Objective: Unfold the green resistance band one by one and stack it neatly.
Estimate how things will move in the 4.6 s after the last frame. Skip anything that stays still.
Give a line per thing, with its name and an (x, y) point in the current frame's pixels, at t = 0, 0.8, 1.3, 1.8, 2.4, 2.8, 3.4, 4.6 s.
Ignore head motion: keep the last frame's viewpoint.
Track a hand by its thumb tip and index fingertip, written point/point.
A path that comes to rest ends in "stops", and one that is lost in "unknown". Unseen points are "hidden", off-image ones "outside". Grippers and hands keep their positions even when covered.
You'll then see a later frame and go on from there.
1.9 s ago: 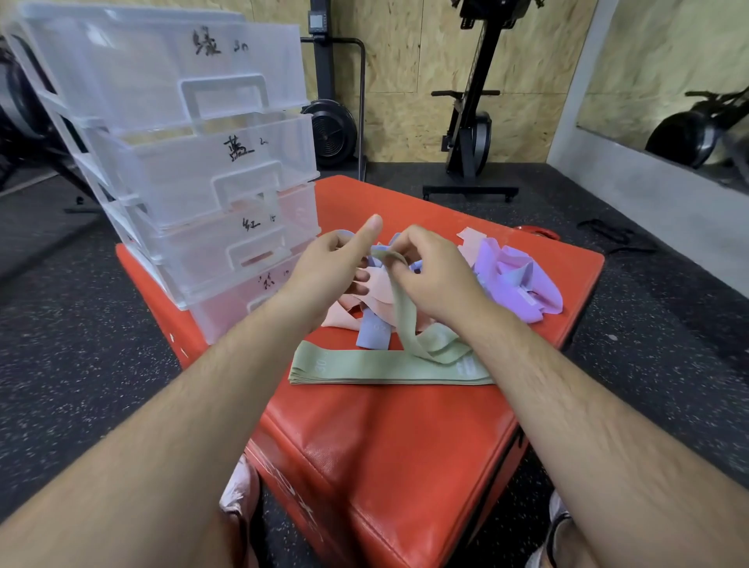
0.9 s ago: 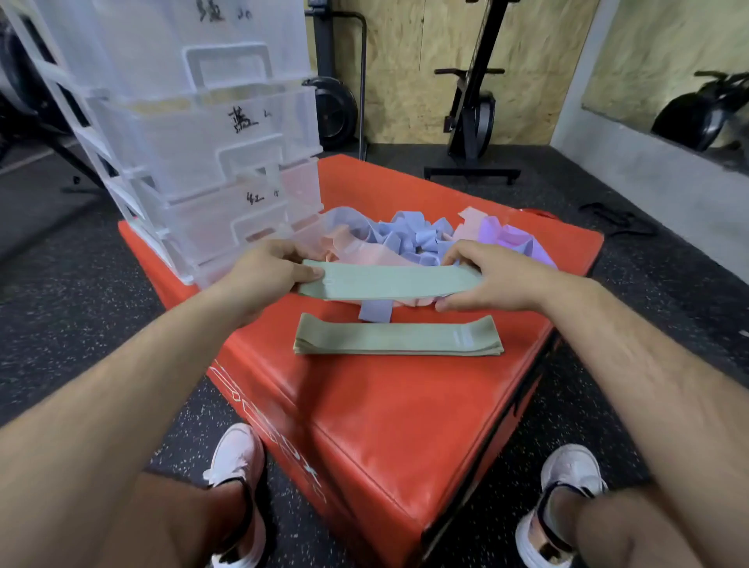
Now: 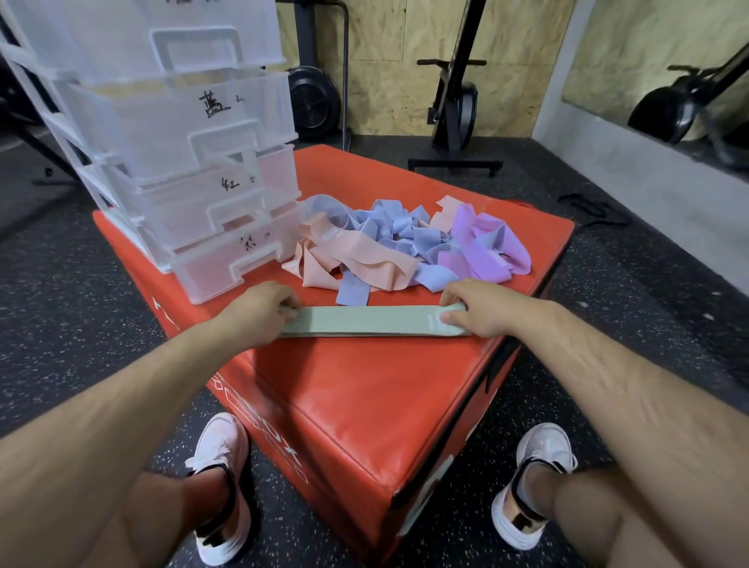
green resistance band: hidden hidden hidden hidden hidden hidden (371, 186) (388, 293)
tangled pile of pink, blue and purple bands: (404, 244) (404, 232) (402, 206) (404, 237) (392, 224) (386, 222) (405, 242) (405, 242)
left hand: (288, 312)/(295, 309) (387, 282)/(385, 234) (369, 191)/(369, 175) (359, 231)/(356, 205) (367, 247)/(352, 245) (359, 253)/(350, 235) (356, 178)/(355, 194) (361, 235)/(344, 229)
right hand: (443, 316)/(444, 304) (407, 282)/(411, 222) (412, 191)/(413, 189) (438, 222)/(425, 221) (380, 241)/(377, 248) (382, 247)/(376, 244) (394, 146)/(386, 150) (362, 248)/(363, 248)

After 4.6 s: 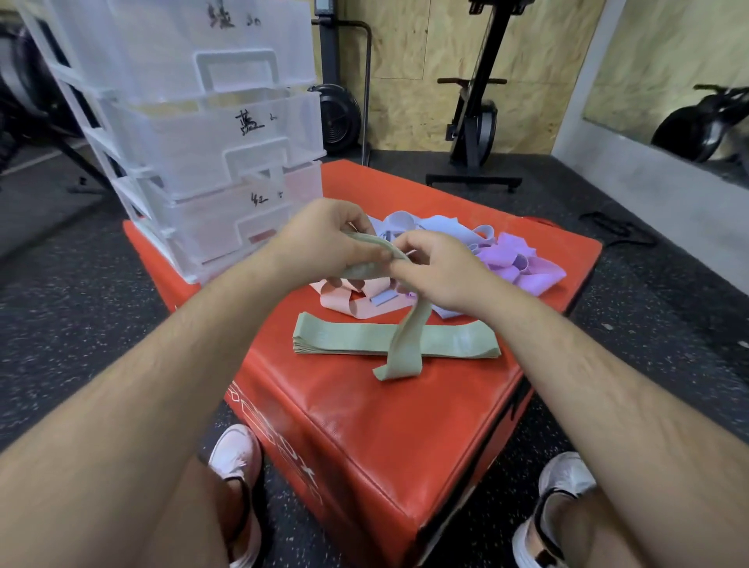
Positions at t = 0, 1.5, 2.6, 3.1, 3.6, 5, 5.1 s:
green resistance band: (415, 314) (396, 335) hidden hidden hidden hidden hidden
stack of green resistance bands: (391, 343) (391, 343) (413, 338) (419, 339) (441, 347) (394, 342) (394, 338)
left hand: (391, 255)/(373, 248) (321, 323)/(318, 311) (418, 364)/(420, 338) (422, 364)/(426, 342) (428, 366)/(433, 345) (375, 332)/(370, 323) (375, 323)/(362, 326)
right hand: (390, 266)/(390, 267) (466, 335)/(461, 318) (483, 324)/(496, 328) (476, 338)/(475, 332) (509, 310)/(507, 308) (409, 310)/(397, 311) (432, 307)/(435, 310)

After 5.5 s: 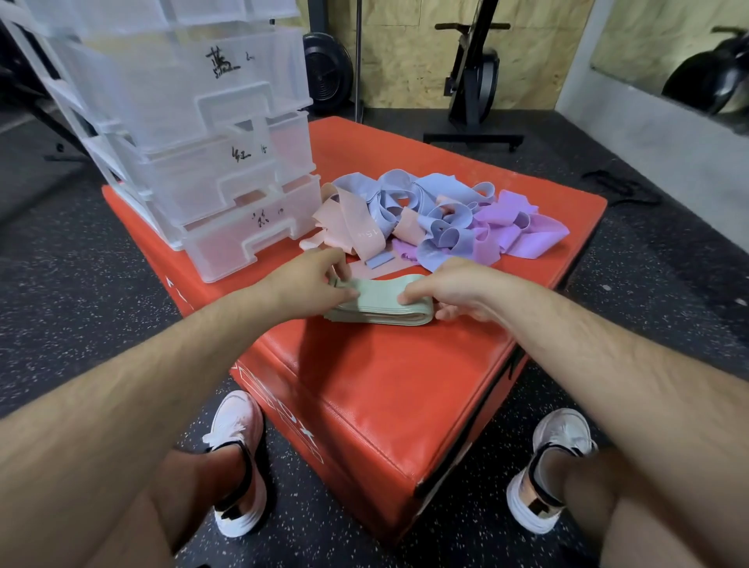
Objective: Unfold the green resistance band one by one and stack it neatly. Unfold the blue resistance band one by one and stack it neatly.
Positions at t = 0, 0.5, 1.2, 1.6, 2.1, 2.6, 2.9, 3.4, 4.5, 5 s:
stack of green resistance bands: (380, 301) (365, 262) (262, 253) (263, 265) (287, 251) (250, 263) stops
blue resistance band: hidden hidden hidden hidden hidden hidden (439, 259) (447, 168) (411, 243) (400, 286)
left hand: (356, 295)/(345, 282) (363, 278)/(369, 263) (250, 255)/(238, 231) (248, 264)/(243, 266) (286, 267)/(279, 261) (391, 252)/(393, 236) (419, 261)/(421, 255) (436, 198)/(433, 179) (377, 165)/(371, 178) (302, 247)/(295, 254)
right hand: (397, 301)/(413, 293) (389, 243)/(398, 212) (281, 238)/(276, 231) (279, 249)/(281, 249) (300, 258)/(292, 244) (416, 244)/(410, 239) (461, 257)/(457, 252) (485, 161)/(459, 127) (381, 215)/(396, 225) (456, 291)/(459, 289)

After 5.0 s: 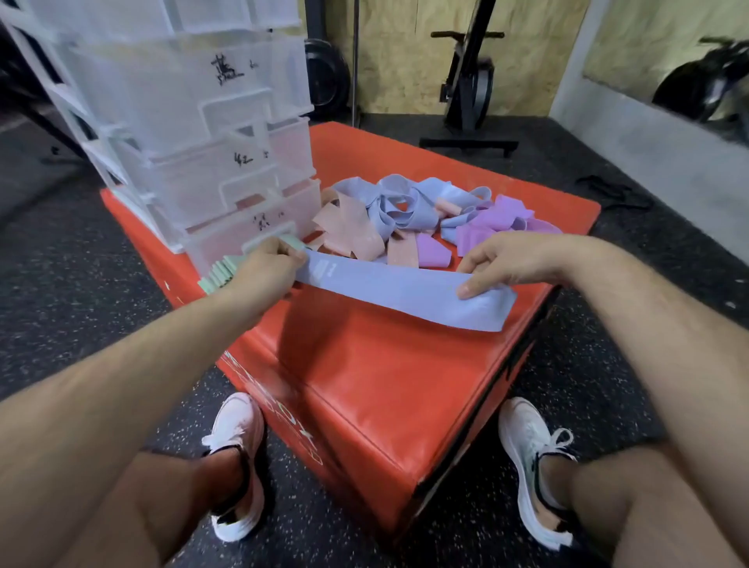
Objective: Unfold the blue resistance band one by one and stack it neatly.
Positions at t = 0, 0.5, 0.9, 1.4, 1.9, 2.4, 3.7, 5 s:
blue resistance band: (400, 289) (402, 310) stops
blue resistance band: hidden hidden hidden hidden hidden (415, 212) (391, 204) (400, 297)
left hand: (303, 251)/(296, 258) (311, 292)/(306, 301) (307, 302)/(301, 298) (336, 266)/(340, 273) (394, 256)/(398, 234) (396, 226)/(413, 229) (371, 197)/(369, 199) (312, 289)/(308, 283)
right hand: (456, 295)/(458, 292) (463, 299)/(471, 294) (489, 314)/(486, 299) (441, 270)/(439, 276) (414, 252)/(399, 253) (422, 197)/(409, 214) (401, 226)/(412, 220) (477, 292)/(475, 277)

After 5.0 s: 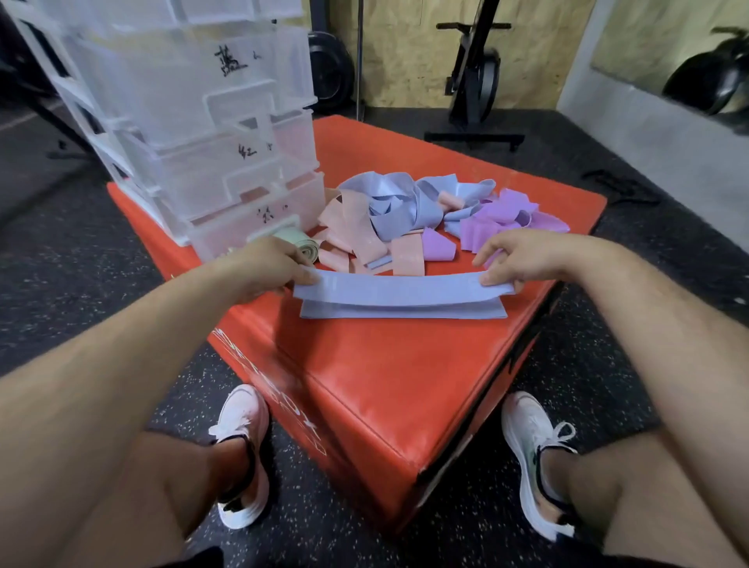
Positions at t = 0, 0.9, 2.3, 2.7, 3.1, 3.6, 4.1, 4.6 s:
blue resistance band: (403, 289) (416, 306) (404, 301) stops
blue resistance band: hidden hidden (408, 189) (406, 178) (418, 164) (409, 176) (420, 180) (418, 170)
left hand: (315, 281)/(311, 275) (351, 321)/(352, 301) (392, 174)/(413, 156) (397, 231)/(378, 209) (395, 191)/(392, 196) (398, 138)/(400, 142) (404, 174)/(400, 134) (406, 165)/(405, 168)
right hand: (479, 284)/(478, 270) (486, 325)/(469, 295) (422, 187)/(425, 188) (431, 154)/(429, 161) (448, 106)/(446, 110) (425, 168)/(430, 183) (429, 136)/(422, 138) (419, 143)/(430, 141)

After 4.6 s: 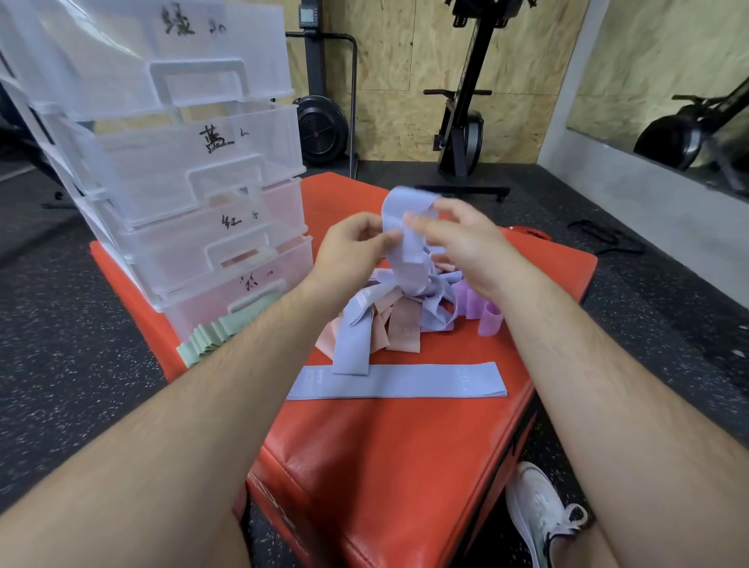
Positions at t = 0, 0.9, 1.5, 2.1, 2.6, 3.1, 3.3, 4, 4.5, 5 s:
blue resistance band: (407, 240) (394, 261) (378, 250) (405, 250) (392, 252) (374, 249) (364, 236) (398, 282) (391, 361) (388, 377)
left hand: (394, 235)/(393, 239) (385, 243)/(379, 242) (357, 235)/(350, 237) (396, 230)/(386, 231) (381, 215)/(384, 230) (335, 204)/(342, 212) (301, 189)/(310, 193) (284, 260)/(287, 272) (288, 334)/(289, 336) (287, 360)/(292, 357)
right hand: (407, 216)/(418, 212) (404, 305)/(400, 283) (480, 234)/(462, 220) (411, 227)/(406, 224) (413, 235)/(401, 224) (380, 267)/(400, 266) (401, 272)/(411, 270) (487, 289)/(478, 291) (492, 366)/(481, 340) (485, 377)/(473, 372)

